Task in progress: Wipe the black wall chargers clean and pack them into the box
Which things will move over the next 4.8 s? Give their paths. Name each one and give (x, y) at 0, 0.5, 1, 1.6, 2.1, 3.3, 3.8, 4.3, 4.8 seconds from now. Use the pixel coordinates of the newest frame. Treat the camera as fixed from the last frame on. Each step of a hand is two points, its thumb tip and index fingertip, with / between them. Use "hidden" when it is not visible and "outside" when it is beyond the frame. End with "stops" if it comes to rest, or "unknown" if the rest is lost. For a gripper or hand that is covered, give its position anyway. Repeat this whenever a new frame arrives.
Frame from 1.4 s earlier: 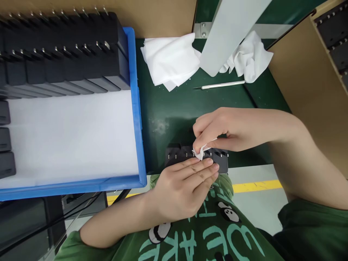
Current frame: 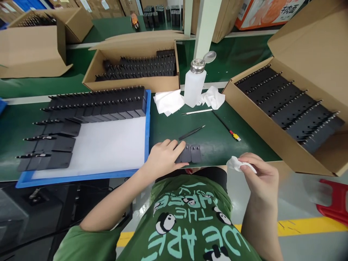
small white wiping cloth: (237, 164) (170, 169) (195, 143) (225, 143) (221, 152) stops
black wall charger: (163, 164) (166, 171) (168, 179) (175, 173) hidden (311, 132) (305, 152) (336, 173) (314, 160)
black wall charger: (164, 161) (158, 167) (166, 162) (172, 155) hidden (325, 131) (294, 137) (347, 156) (343, 145)
black wall charger: (185, 154) (167, 147) (165, 145) (169, 138) (195, 129) outside hidden hidden hidden
left hand: (187, 162)/(184, 146) (147, 146)/(173, 144) (149, 135)/(174, 143) (154, 132)/(179, 137) (194, 128)/(195, 128) (324, 114)/(320, 125) (307, 130)/(297, 138) outside/(337, 149) outside/(306, 141)
right hand: (239, 166)/(239, 163) (193, 167)/(176, 163) (190, 165)/(175, 162) (223, 145)/(224, 126) (204, 150)/(198, 123) outside (344, 121)/outside outside (339, 134)/(344, 133)

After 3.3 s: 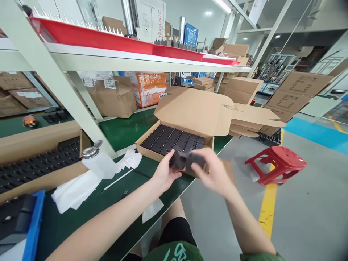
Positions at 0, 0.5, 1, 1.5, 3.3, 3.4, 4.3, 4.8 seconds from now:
black wall charger: (175, 162) (180, 175) (189, 183) (182, 179) outside outside (139, 204) (200, 160)
black wall charger: (180, 159) (172, 169) (184, 171) (206, 153) hidden hidden (201, 159) (201, 159)
black wall charger: (195, 162) hidden hidden hidden hidden hidden (202, 152) (202, 152)
left hand: (175, 151)/(179, 155) (174, 162)/(177, 167) (190, 166)/(191, 164) (185, 166)/(183, 166) outside/(77, 243) outside/(75, 244) (144, 212)/(138, 189) (206, 169)/(206, 161)
right hand: (194, 162)/(193, 154) (200, 140)/(204, 137) (196, 180)/(178, 163) (202, 148)/(205, 146) unknown

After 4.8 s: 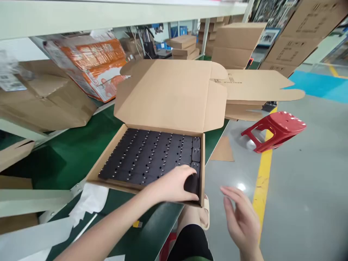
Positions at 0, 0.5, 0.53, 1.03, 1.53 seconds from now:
cardboard packing box with hinged lid: (151, 159) (151, 159) (155, 162) (153, 152) (167, 165)
left hand: (201, 201)/(200, 181) (162, 171)/(163, 165) (152, 168)/(150, 164) (99, 125)/(92, 124) (113, 163)/(106, 165)
right hand: (227, 203)/(221, 194) (229, 108)/(228, 107) (226, 103)/(225, 103) (217, 47)/(209, 51) (227, 77)/(192, 62)

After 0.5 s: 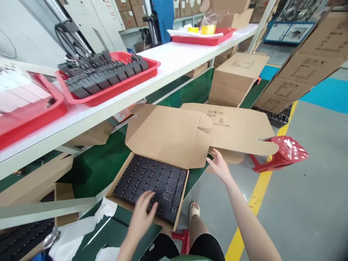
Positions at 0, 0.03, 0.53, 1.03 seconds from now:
cardboard packing box with hinged lid: (151, 186) (151, 187) (147, 189) (162, 184)
left hand: (152, 201)/(154, 193) (146, 198)/(146, 192) (115, 156)/(111, 154) (123, 181)/(118, 181)
right hand: (208, 157)/(211, 152) (207, 152)/(209, 147) (195, 124)/(195, 116) (199, 150)/(171, 148)

